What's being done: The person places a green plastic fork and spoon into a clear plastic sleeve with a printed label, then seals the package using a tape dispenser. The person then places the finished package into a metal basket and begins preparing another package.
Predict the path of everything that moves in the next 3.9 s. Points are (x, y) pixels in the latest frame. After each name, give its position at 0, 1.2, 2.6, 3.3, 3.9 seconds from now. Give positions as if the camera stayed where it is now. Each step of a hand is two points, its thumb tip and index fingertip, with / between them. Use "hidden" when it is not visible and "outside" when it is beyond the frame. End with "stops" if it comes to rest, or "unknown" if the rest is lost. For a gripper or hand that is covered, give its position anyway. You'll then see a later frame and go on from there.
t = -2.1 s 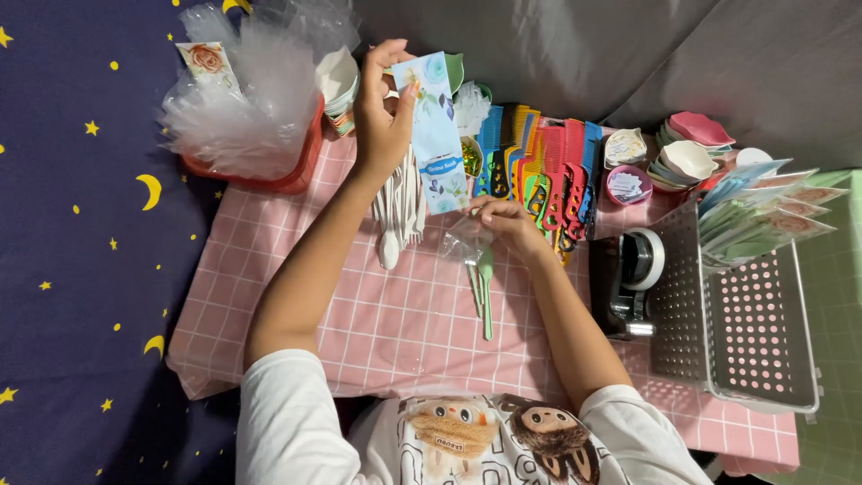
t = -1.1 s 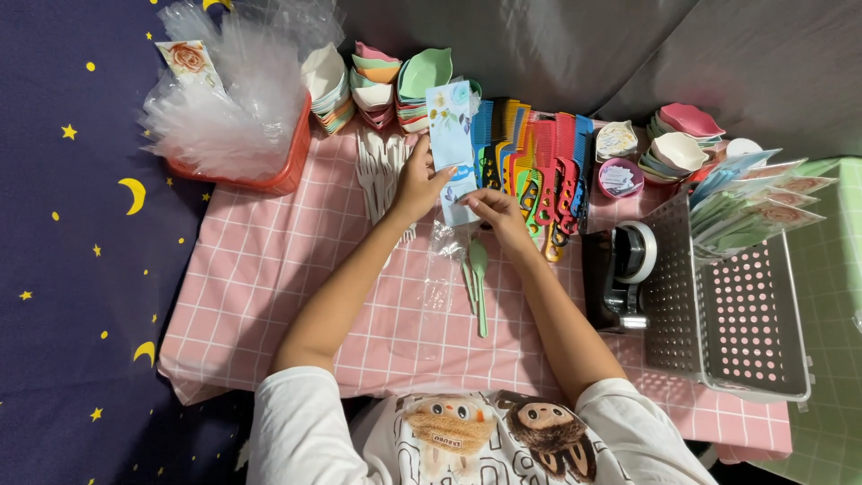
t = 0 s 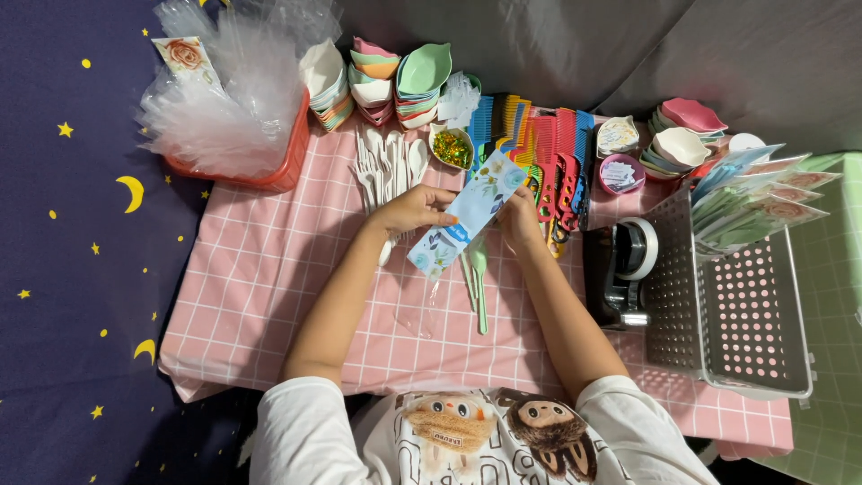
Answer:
blue floral label card: (467, 216) (483, 159) (502, 162) (499, 169) (502, 173)
left hand: (464, 226)/(472, 207) (476, 169)/(471, 162) (479, 166)/(477, 175) (480, 167)/(475, 182) (490, 168)/(484, 177)
right hand: (496, 197)/(494, 193) (480, 185)/(483, 187) (498, 174)/(497, 175) (504, 174)/(498, 178) (504, 177)/(501, 184)

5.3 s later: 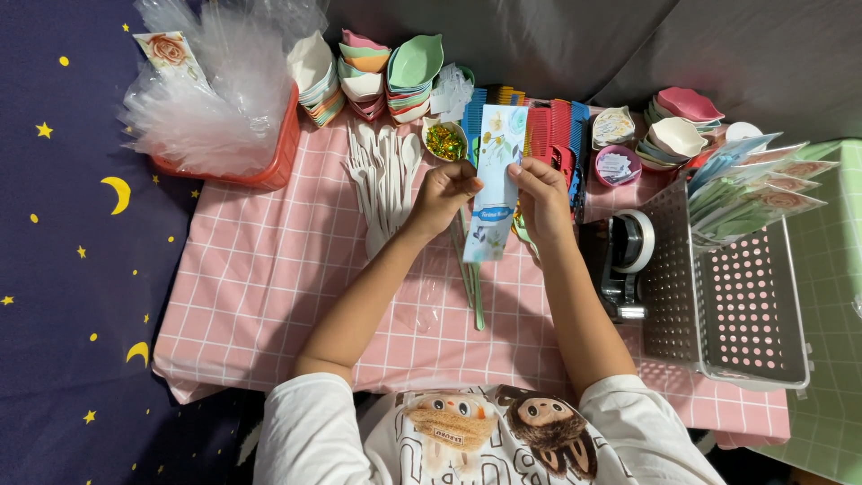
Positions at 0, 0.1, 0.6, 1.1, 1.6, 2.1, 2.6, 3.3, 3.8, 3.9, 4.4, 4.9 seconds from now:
blue floral label card: (496, 182) (496, 186) (508, 157) (500, 153) (509, 144) (498, 146) (495, 159) (478, 147) (494, 160) (498, 164) (554, 136) (564, 130)
clear plastic sleeve: (428, 286) (428, 286) (428, 286) (428, 286) (428, 286) (428, 286) (428, 286) (428, 286) (428, 286) (428, 286) (428, 286) (455, 236)
left hand: (489, 182)/(480, 190) (489, 181)/(480, 189) (493, 189)/(486, 186) (482, 179)/(477, 174) (484, 185)/(480, 163) (493, 183)/(487, 158) (487, 196)/(485, 169) (473, 166)/(467, 154) (484, 181)/(474, 160) (487, 185)/(480, 161) (456, 201)/(454, 175) (462, 179)/(456, 139)
right hand: (509, 166)/(503, 171) (507, 166)/(500, 172) (519, 154)/(514, 149) (494, 178)/(500, 166) (496, 171)/(502, 155) (495, 188)/(500, 162) (501, 173)/(504, 158) (483, 196)/(484, 167) (498, 173)/(495, 161) (499, 175)/(499, 167) (555, 152)/(558, 148) (570, 144)/(564, 158)

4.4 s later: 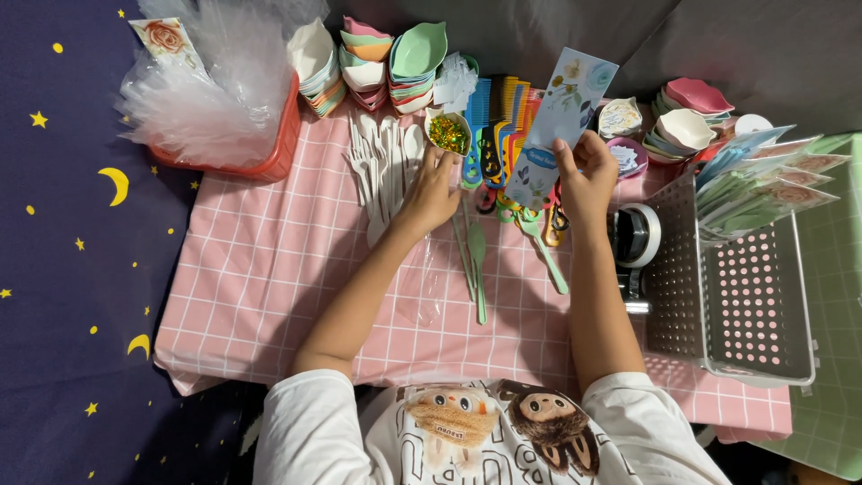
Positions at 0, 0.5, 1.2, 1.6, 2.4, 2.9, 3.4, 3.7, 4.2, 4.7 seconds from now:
blue floral label card: (560, 128) (571, 122) (603, 122) (600, 117) (608, 119) (596, 117) (579, 118) (581, 116) (550, 116) (538, 152)
clear plastic sleeve: (432, 276) (458, 230) (451, 238) (449, 242) stops
left hand: (459, 194)/(457, 167) (466, 172)/(460, 131) (479, 174)/(472, 138) (491, 185)/(493, 149) (497, 182)/(503, 173) (495, 183)/(494, 170) (488, 174)/(482, 162) stops
right hand: (561, 144)/(564, 140) (577, 136)/(570, 151) (554, 153)/(590, 127) (547, 148)/(588, 127) (553, 146)/(599, 124) (541, 151)/(586, 129) (528, 154)/(568, 127) (534, 155)/(573, 124) (508, 173)/(536, 139) (525, 171)/(545, 163)

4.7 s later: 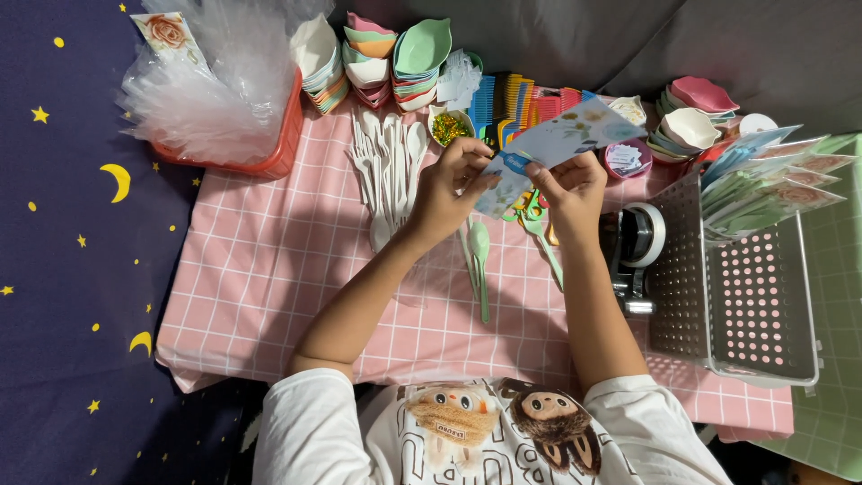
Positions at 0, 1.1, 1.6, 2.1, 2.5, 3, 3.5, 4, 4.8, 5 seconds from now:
blue floral label card: (541, 150) (525, 164) (519, 169) (490, 193) (464, 227) (474, 218) (466, 221) (424, 203) (442, 218) (445, 223)
clear plastic sleeve: (451, 242) (455, 241) (460, 236) (459, 234) (461, 229) (472, 218) (472, 212) (424, 195) (443, 207) (447, 214)
green plastic spoon: (482, 265) (482, 265) (482, 265) (482, 265) (482, 265) (482, 265) (482, 265) (476, 268) (512, 217) (532, 130)
left hand: (495, 177)/(485, 153) (493, 169)/(495, 150) (495, 170)/(492, 152) (492, 168)/(486, 148) (480, 157)/(472, 139) (492, 167)/(475, 134) (474, 234)/(476, 194) (429, 202)/(420, 175) (451, 216)/(443, 188) (457, 220)/(449, 193)
right hand: (528, 169)/(549, 162) (508, 178)/(526, 159) (513, 165)/(522, 164) (522, 160)/(543, 124) (497, 177)/(499, 163) (508, 175)/(507, 151) (525, 160)/(531, 154) (471, 241)/(465, 217) (524, 193)/(525, 176) (587, 108)/(601, 104)

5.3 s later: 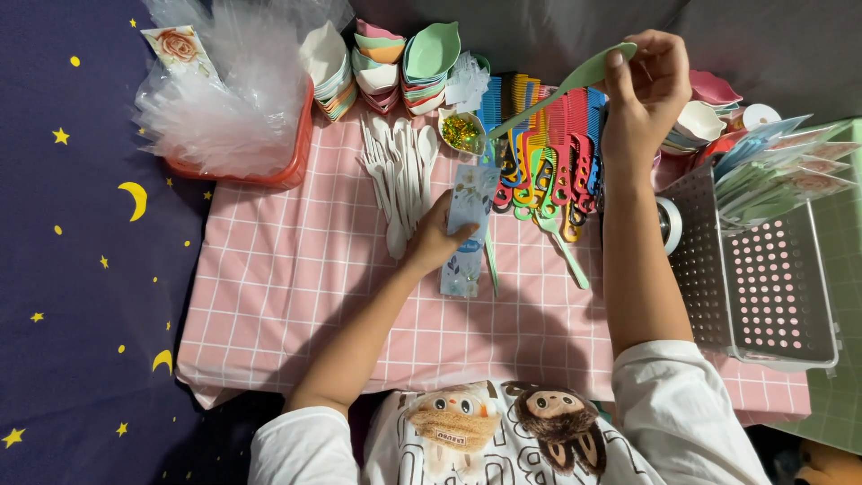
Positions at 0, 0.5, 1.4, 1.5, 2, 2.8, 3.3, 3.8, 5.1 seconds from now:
blue floral label card: (469, 229) (470, 231) (478, 203) (479, 203) (479, 198) (482, 194) (482, 188) (485, 188) (470, 171)
clear plastic sleeve: (470, 220) (472, 220) (482, 192) (483, 193) (484, 186) (489, 179) (489, 173) (492, 173) (476, 155)
green plastic spoon: (566, 86) (518, 109) (516, 145) (517, 145) (502, 160) (501, 167) (498, 165) (501, 163) (479, 169)
left hand: (476, 225)/(467, 193) (479, 228)/(471, 200) (474, 235)/(466, 175) (476, 233)/(466, 173) (474, 231)/(463, 176) (470, 231)/(470, 182) (469, 225)/(471, 197) (472, 224)/(473, 198) (458, 215)/(456, 181)
right hand: (615, 49)/(627, 51) (542, 65)/(554, 68) (537, 99)/(539, 94) (536, 101)/(542, 97) (526, 109)/(522, 108) (519, 116)/(523, 115) (511, 116)/(515, 112) (521, 111)/(531, 111) (573, 78)/(579, 74)

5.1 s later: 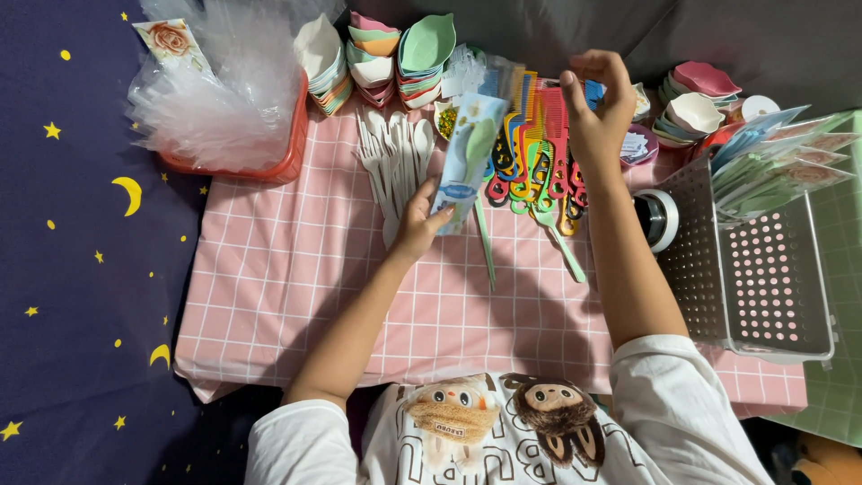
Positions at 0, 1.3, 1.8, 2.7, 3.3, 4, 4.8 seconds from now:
green plastic fork: (559, 240) (672, 98) (600, 11) (589, 15) (502, 102) (489, 128) (484, 142)
right hand: (567, 69)/(573, 65) (717, 59)/(700, 63) outside outside (516, 59)/(533, 62) (515, 88)/(510, 77) (492, 120)/(496, 101)

